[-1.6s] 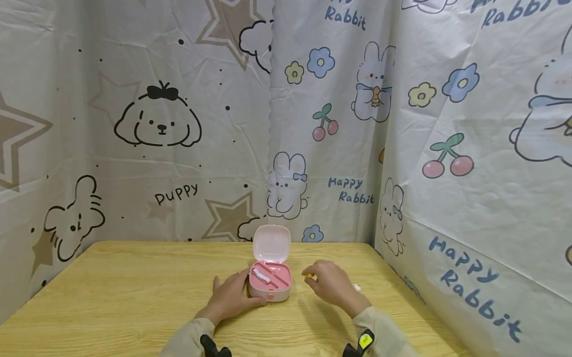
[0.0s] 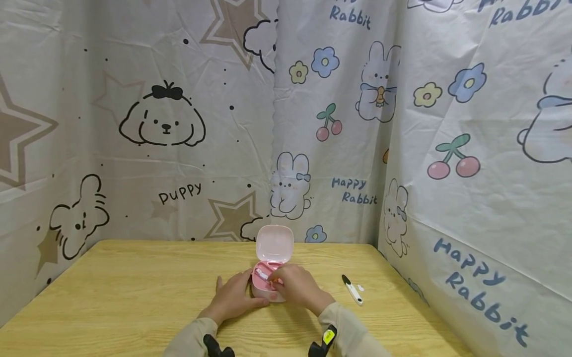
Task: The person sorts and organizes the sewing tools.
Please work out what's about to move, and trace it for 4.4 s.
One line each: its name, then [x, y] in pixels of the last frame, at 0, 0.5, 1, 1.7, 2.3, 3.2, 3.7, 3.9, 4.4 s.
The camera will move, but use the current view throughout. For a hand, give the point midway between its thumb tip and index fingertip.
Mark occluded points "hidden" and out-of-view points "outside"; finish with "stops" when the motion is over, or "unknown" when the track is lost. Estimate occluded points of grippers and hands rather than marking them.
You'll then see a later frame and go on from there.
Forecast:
right hand: [271, 281] [270, 282] [269, 282] [270, 283] [269, 283] [279, 278] [301, 270] [311, 266] [337, 267]

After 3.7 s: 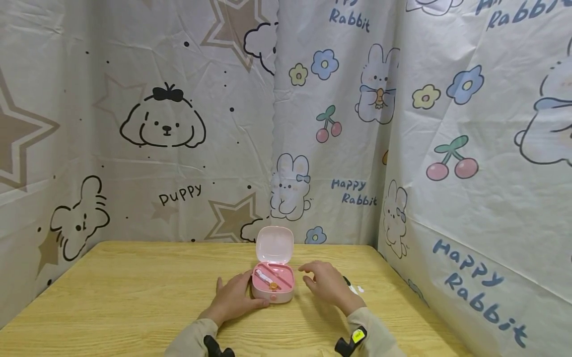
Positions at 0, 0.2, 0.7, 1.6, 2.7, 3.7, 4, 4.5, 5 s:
white thread snips with black cap: [350, 287] hidden hidden [348, 285] [347, 284] [346, 281] [343, 280] [336, 275] [333, 272]
right hand: [301, 271] [311, 267] [337, 268] [343, 282] [341, 280] [341, 278] [340, 276] [333, 271] [329, 270]

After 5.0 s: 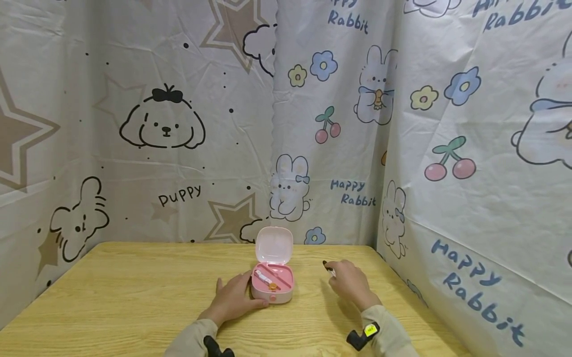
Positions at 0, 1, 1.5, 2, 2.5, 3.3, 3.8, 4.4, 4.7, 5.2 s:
white thread snips with black cap: [333, 273] [312, 268] [295, 268] [279, 269] [271, 270] stops
right hand: [328, 270] [308, 267] [292, 267] [274, 270] [268, 271] stops

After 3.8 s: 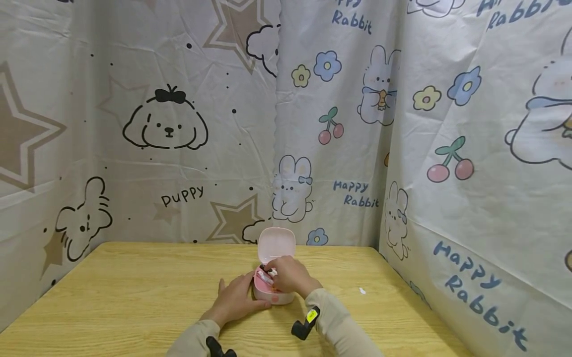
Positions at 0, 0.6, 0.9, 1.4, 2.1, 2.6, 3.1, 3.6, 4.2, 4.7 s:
right hand: [270, 273] [270, 271] [269, 272] [270, 272] [270, 272] [269, 271] [277, 270] [294, 265] [329, 265] [354, 276]

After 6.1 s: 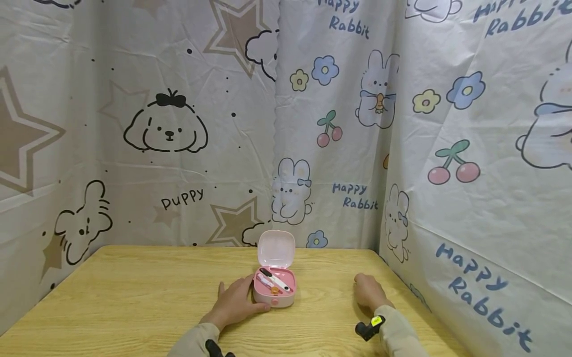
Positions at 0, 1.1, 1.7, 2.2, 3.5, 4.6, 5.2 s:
right hand: [354, 283] [353, 281] [353, 280] [352, 281] [350, 274] [342, 270] [335, 270]

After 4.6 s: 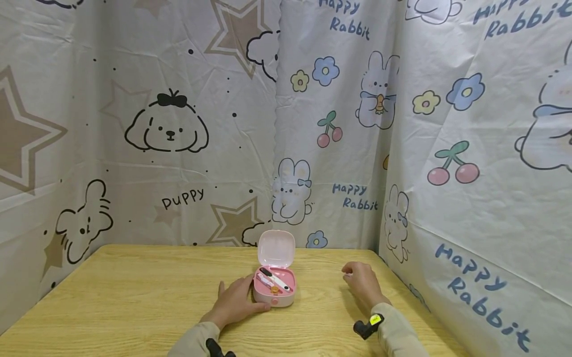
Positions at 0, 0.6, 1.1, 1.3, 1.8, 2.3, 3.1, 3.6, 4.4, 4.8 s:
small white needle threader: [348, 275] [340, 273] [335, 272] [329, 272] [318, 270] [307, 268] [289, 269] [283, 272] stops
right hand: [342, 270] [335, 270] [328, 270] [323, 270] [311, 267] [301, 265] [284, 266] [279, 269] stops

